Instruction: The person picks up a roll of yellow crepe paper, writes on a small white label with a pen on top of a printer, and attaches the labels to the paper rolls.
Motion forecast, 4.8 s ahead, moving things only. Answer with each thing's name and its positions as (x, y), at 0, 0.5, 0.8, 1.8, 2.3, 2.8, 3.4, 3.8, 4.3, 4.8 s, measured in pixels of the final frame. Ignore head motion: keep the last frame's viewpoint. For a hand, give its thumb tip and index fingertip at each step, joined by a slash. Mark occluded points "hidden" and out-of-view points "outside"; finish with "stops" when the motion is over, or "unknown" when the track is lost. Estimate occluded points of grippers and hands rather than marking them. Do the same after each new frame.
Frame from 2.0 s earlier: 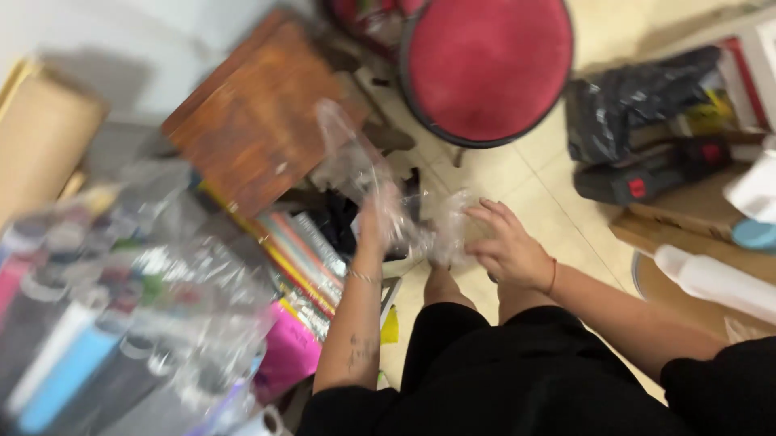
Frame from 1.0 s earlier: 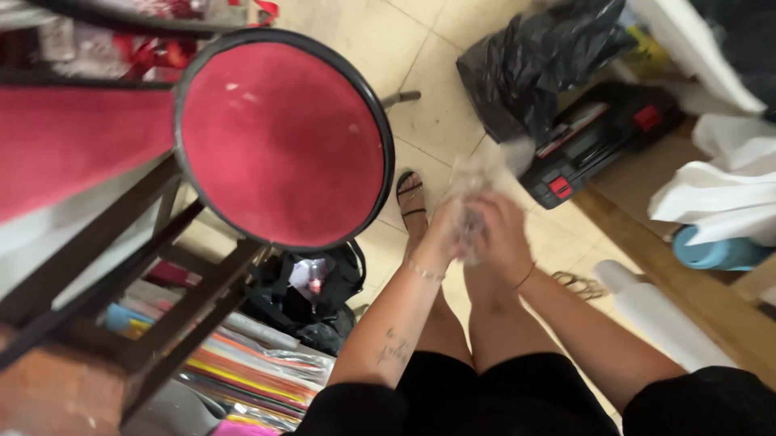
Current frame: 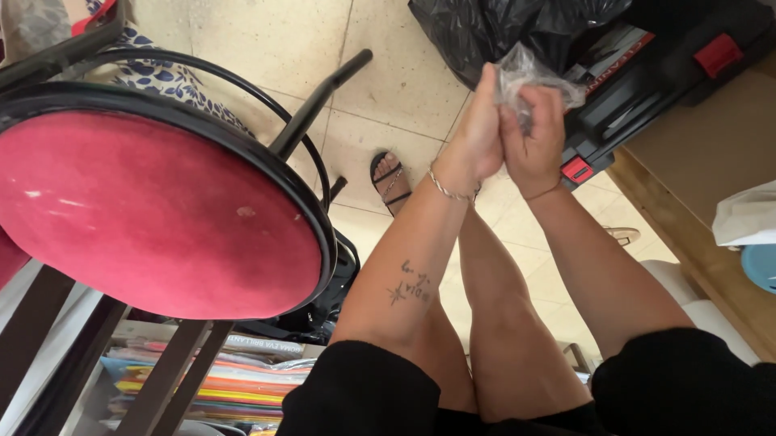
clear plastic wrapper: (529, 82) (556, 72) (586, 70) (546, 212) hidden hidden hidden hidden hidden hidden
black plastic trash bag: (503, 27) (503, 27) (503, 27) (461, 57) (489, 125) (589, 102) (495, 368) hidden hidden hidden
left hand: (489, 62)/(534, 82) (500, 60)/(560, 79) (520, 75)/(555, 85) (485, 127)/(472, 138) (572, 204)/(559, 160) (569, 283)/(538, 223) outside outside outside outside
right hand: (507, 109)/(516, 94) (584, 33)/(581, 64) (634, 7)/(648, 29) (525, 175)/(517, 167) (568, 122)/(564, 111) (580, 162)/(568, 144) (431, 381)/(402, 350) outside outside outside

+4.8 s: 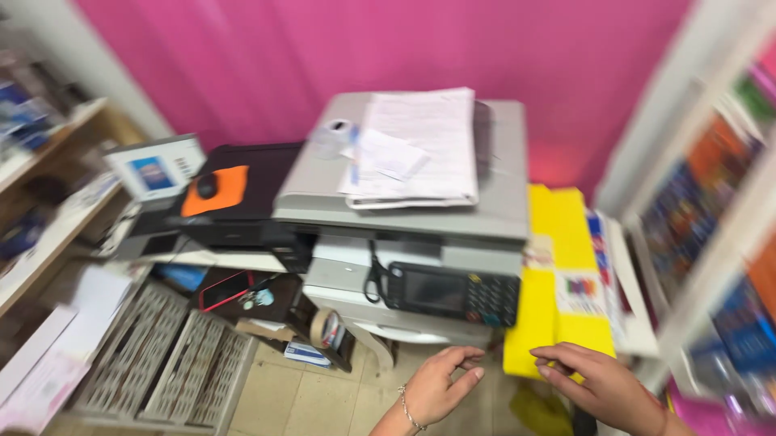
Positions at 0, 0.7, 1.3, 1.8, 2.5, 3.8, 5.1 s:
white label roll: (336, 132) (336, 132) (331, 133) (322, 138) (319, 131) (310, 135) (324, 131)
blue pen: (354, 143) (354, 143) (354, 143) (354, 143) (354, 143) (354, 143) (344, 194)
white label strip: hidden hidden hidden hidden (337, 131) (311, 126) (317, 164)
left hand: (479, 373)/(483, 354) (290, 169)/(287, 160) (314, 156)/(317, 138) (306, 133)/(314, 124) (304, 138)/(312, 130) (303, 128)/(303, 107) (303, 160)/(309, 152)
right hand: (543, 376)/(531, 357) (349, 141)/(356, 139) (344, 133)/(339, 125) (325, 138)/(325, 127) (330, 139)/(325, 121) (321, 133)/(324, 114) (331, 181)/(325, 178)

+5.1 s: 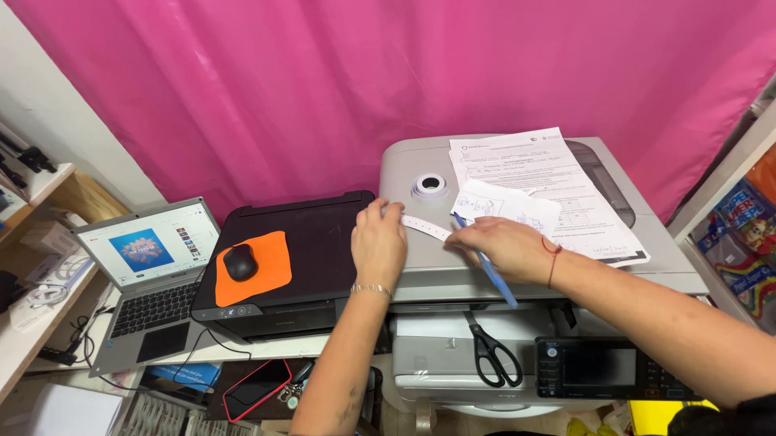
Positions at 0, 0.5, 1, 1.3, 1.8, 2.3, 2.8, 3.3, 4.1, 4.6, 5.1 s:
blue pen: (485, 262) (505, 205) (506, 199) (508, 200) (506, 197) (507, 197) (501, 189) (496, 196) (497, 194) (500, 193) (488, 193)
left hand: (397, 221)/(400, 211) (456, 272)/(452, 247) (455, 273)/(454, 249) (456, 272)/(454, 249) (455, 273)/(454, 249) (456, 273)/(455, 249) (455, 273)/(445, 248) stops
right hand: (465, 247)/(448, 244) (459, 235)/(455, 223) (466, 243)/(467, 240) (467, 245)/(469, 243) (466, 240)/(467, 239) (467, 241)/(469, 239) (462, 235)/(457, 234) (457, 242)/(459, 241) (460, 239)/(460, 239) (462, 239)/(458, 238) (452, 238)/(454, 237)

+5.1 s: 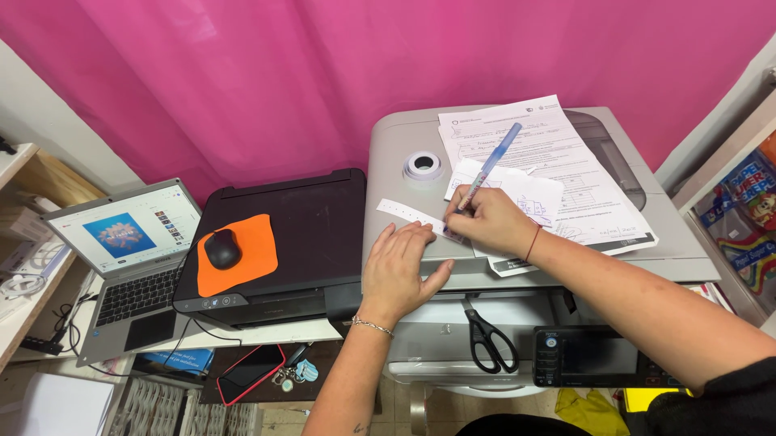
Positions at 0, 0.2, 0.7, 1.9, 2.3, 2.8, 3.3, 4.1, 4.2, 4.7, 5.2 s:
right hand: (445, 223)/(448, 221) (445, 225)/(448, 222) (445, 221)/(447, 220) (439, 220)/(438, 219) (438, 219)/(439, 218) (440, 219)/(441, 219) (439, 216)/(439, 217) stops

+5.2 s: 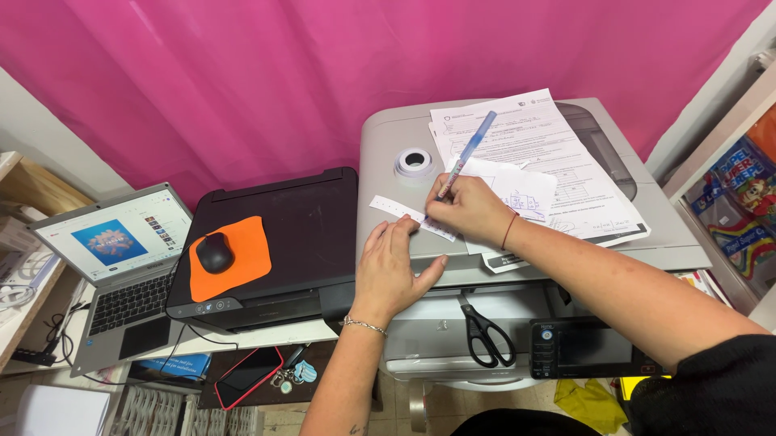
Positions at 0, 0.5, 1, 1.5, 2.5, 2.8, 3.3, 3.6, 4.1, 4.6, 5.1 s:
blue pen: (463, 160) (452, 151) (438, 183) stops
white label strip: (412, 216) (416, 219) (421, 231) (450, 253) (416, 188) (418, 213) stops
small white label: hidden hidden hidden hidden (564, 281) (694, 389) outside outside (753, 395) (737, 355) (726, 363)
small white label: hidden hidden hidden hidden hidden hidden hidden hidden outside (756, 372) (751, 372)
left hand: (445, 260)/(416, 226) (432, 254)/(410, 229) (415, 238)/(416, 216) (444, 256)/(444, 253) (479, 213)/(485, 189) (702, 402)/(704, 394) outside outside (741, 403)/(755, 404) (741, 380)/(746, 361) (721, 387)/(738, 376)
right hand: (426, 211)/(427, 209) (451, 191)/(479, 198) (443, 243)/(449, 232) (460, 268)/(453, 254) (568, 292)/(568, 274) (696, 409)/(716, 398) outside outside outside outside (766, 373)/(765, 371)

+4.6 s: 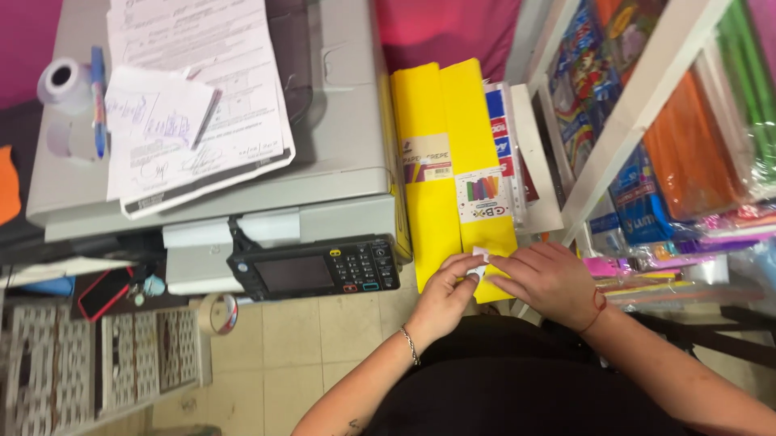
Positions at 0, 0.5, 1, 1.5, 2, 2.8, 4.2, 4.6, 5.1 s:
small white label: (480, 254) (474, 261) (445, 268) (433, 279) (441, 281) (441, 286) hidden hidden (418, 311)
small white label: (478, 272) (479, 271) (484, 190) (483, 190) (497, 197) (507, 189) hidden hidden hidden
yellow crepe paper roll: (428, 176) (428, 176) (428, 176) (428, 176) (428, 176) (428, 176) (436, 175) (436, 183) (445, 130)
left hand: (475, 278)/(486, 260) (462, 283)/(480, 273) (438, 290)/(453, 279) (424, 298)/(440, 287) (436, 299)/(448, 291) (436, 303)/(448, 294) (430, 271)/(430, 276) (435, 276)/(443, 278) (417, 293)/(426, 298)
right hand: (493, 273)/(497, 261) (488, 272)/(494, 270) (472, 188)/(479, 191) (478, 186)/(499, 183) (492, 195)/(507, 194) (505, 186)/(511, 183) (484, 272)/(481, 271) (467, 214)/(450, 222) (461, 195)/(458, 174)

